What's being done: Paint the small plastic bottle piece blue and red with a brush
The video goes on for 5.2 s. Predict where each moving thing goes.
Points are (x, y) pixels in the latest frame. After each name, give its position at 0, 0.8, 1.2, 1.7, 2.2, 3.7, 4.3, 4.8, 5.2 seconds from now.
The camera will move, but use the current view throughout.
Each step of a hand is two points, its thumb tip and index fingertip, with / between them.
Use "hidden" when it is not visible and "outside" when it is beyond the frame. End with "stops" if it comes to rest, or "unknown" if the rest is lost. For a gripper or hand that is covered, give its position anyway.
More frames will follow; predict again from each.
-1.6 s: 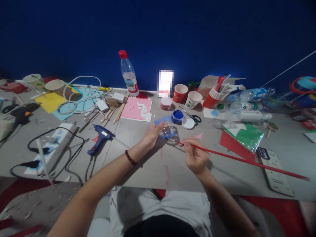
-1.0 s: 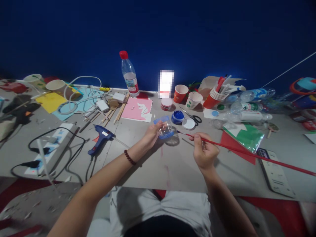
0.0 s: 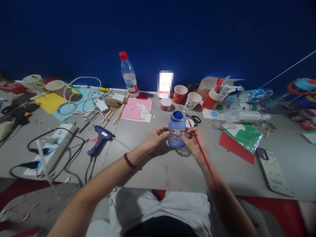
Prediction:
clear plastic bottle piece with blue rims: (177, 135) (174, 137) (172, 137) (164, 127) (163, 127) (164, 126) (165, 127) stops
long red paintbrush: (204, 155) (204, 156) (204, 157) (224, 148) (220, 146) (235, 162) (228, 162) (243, 160) (241, 170)
left hand: (170, 133)/(174, 128) (168, 135)/(175, 132) (168, 137)/(176, 131) (160, 122)/(167, 123) (160, 121)/(166, 124) (161, 122)/(166, 124) (164, 123)/(167, 125) (162, 122)/(166, 124) (167, 125)/(167, 126)
right hand: (180, 137)/(186, 133) (181, 139)/(185, 134) (182, 138)/(185, 134) (207, 132)/(196, 129) (190, 136)/(185, 138) (189, 141)/(183, 143) (185, 143)/(179, 146) (193, 138)/(188, 141) (189, 145)/(183, 148)

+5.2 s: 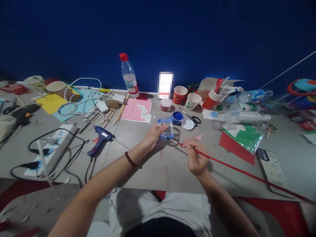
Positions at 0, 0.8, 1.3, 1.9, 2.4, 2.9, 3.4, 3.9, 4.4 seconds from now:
clear plastic bottle piece with blue rims: (166, 129) (167, 131) (166, 129) (165, 128) (169, 132) (176, 137) (174, 137) (164, 126) (164, 127)
long red paintbrush: (241, 170) (241, 172) (245, 171) (243, 166) (197, 158) (202, 161) (205, 156) (221, 155) (221, 162)
left hand: (167, 126)/(167, 126) (170, 126)/(169, 127) (168, 125)/(168, 126) (166, 123)/(166, 126) (170, 129)/(170, 127) (172, 134)/(174, 131) (172, 138)/(177, 133) (164, 123)/(165, 124) (166, 125)/(165, 124)
right hand: (189, 146)/(183, 149) (188, 145)/(182, 149) (193, 144)/(188, 147) (191, 141)/(186, 145) (185, 136)/(185, 135) (181, 137)/(187, 135) (184, 136)/(186, 135) (202, 134)/(192, 128) (183, 144)/(179, 146)

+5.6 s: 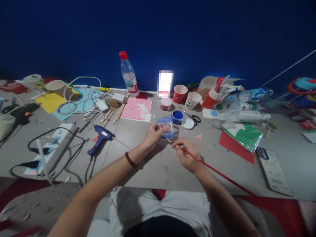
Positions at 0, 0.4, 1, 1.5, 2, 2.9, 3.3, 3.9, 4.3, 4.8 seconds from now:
long red paintbrush: (210, 167) (227, 167) (220, 167) (221, 161) (234, 164) (235, 163) (221, 160) (237, 164) (222, 158) (235, 163)
right hand: (178, 146)/(174, 148) (188, 142)/(184, 145) (183, 143)/(179, 146) (181, 143)/(179, 145) (187, 140)/(185, 142) (188, 140)/(186, 142) (182, 143)/(180, 145) (189, 140)/(187, 142) (183, 141)/(181, 143) (189, 140)/(187, 142)

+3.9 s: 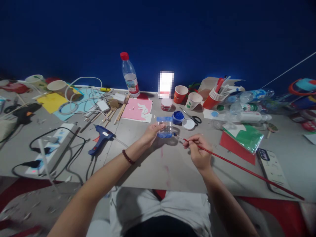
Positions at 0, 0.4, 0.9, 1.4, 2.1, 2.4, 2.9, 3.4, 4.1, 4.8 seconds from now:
long red paintbrush: (238, 165) (223, 159) (235, 164) (226, 162) (222, 168) (213, 167) (227, 167) (216, 167) (216, 168) (221, 167)
right hand: (189, 141)/(187, 143) (183, 142)/(181, 144) (189, 141)/(187, 143) (184, 142)/(182, 144) (185, 144)/(182, 146) (182, 147)/(178, 150) (186, 143)/(182, 145) (185, 144)/(181, 147) (183, 146)/(179, 149) (181, 146)/(178, 148)

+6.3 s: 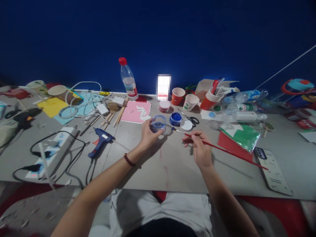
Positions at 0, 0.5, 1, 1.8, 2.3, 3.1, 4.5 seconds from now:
long red paintbrush: (220, 148) (243, 144) (207, 77) (181, 80) (188, 79) (188, 92) (188, 92)
white jar lid: (186, 125) (186, 125) (186, 125) (186, 125) (186, 125) (186, 125) (177, 114)
right hand: (192, 135)/(189, 136) (206, 124)/(200, 125) (189, 81)/(190, 86) (176, 88)/(177, 90) (179, 86)/(180, 89) (182, 120)/(187, 108) (175, 117)/(182, 117)

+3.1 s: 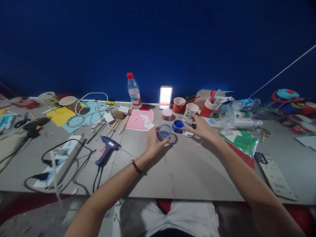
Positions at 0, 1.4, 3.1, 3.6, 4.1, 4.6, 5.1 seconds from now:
clear plastic bottle piece with blue rims: (165, 133) (165, 133) (170, 154) (173, 148) (164, 132) (163, 132) (161, 130)
long red paintbrush: (190, 101) (190, 101) (190, 101) (190, 101) (190, 101) (184, 99) (183, 100)
white jar lid: (188, 132) (180, 121) (154, 113) (154, 110) stops
small jar of blue paint: (178, 126) (178, 126) (154, 118) (155, 115) stops
left hand: (168, 138)/(161, 128) (169, 139)/(161, 128) (162, 154)/(177, 149) (176, 156)/(176, 140) (168, 137)/(160, 130) (168, 136)/(160, 130) (165, 135)/(157, 128)
right hand: (185, 127)/(188, 115) (178, 124)/(185, 124) (155, 121)/(154, 113) (153, 116)/(153, 106) (183, 109)/(186, 108) (175, 107)/(180, 99) (175, 108)/(178, 102)

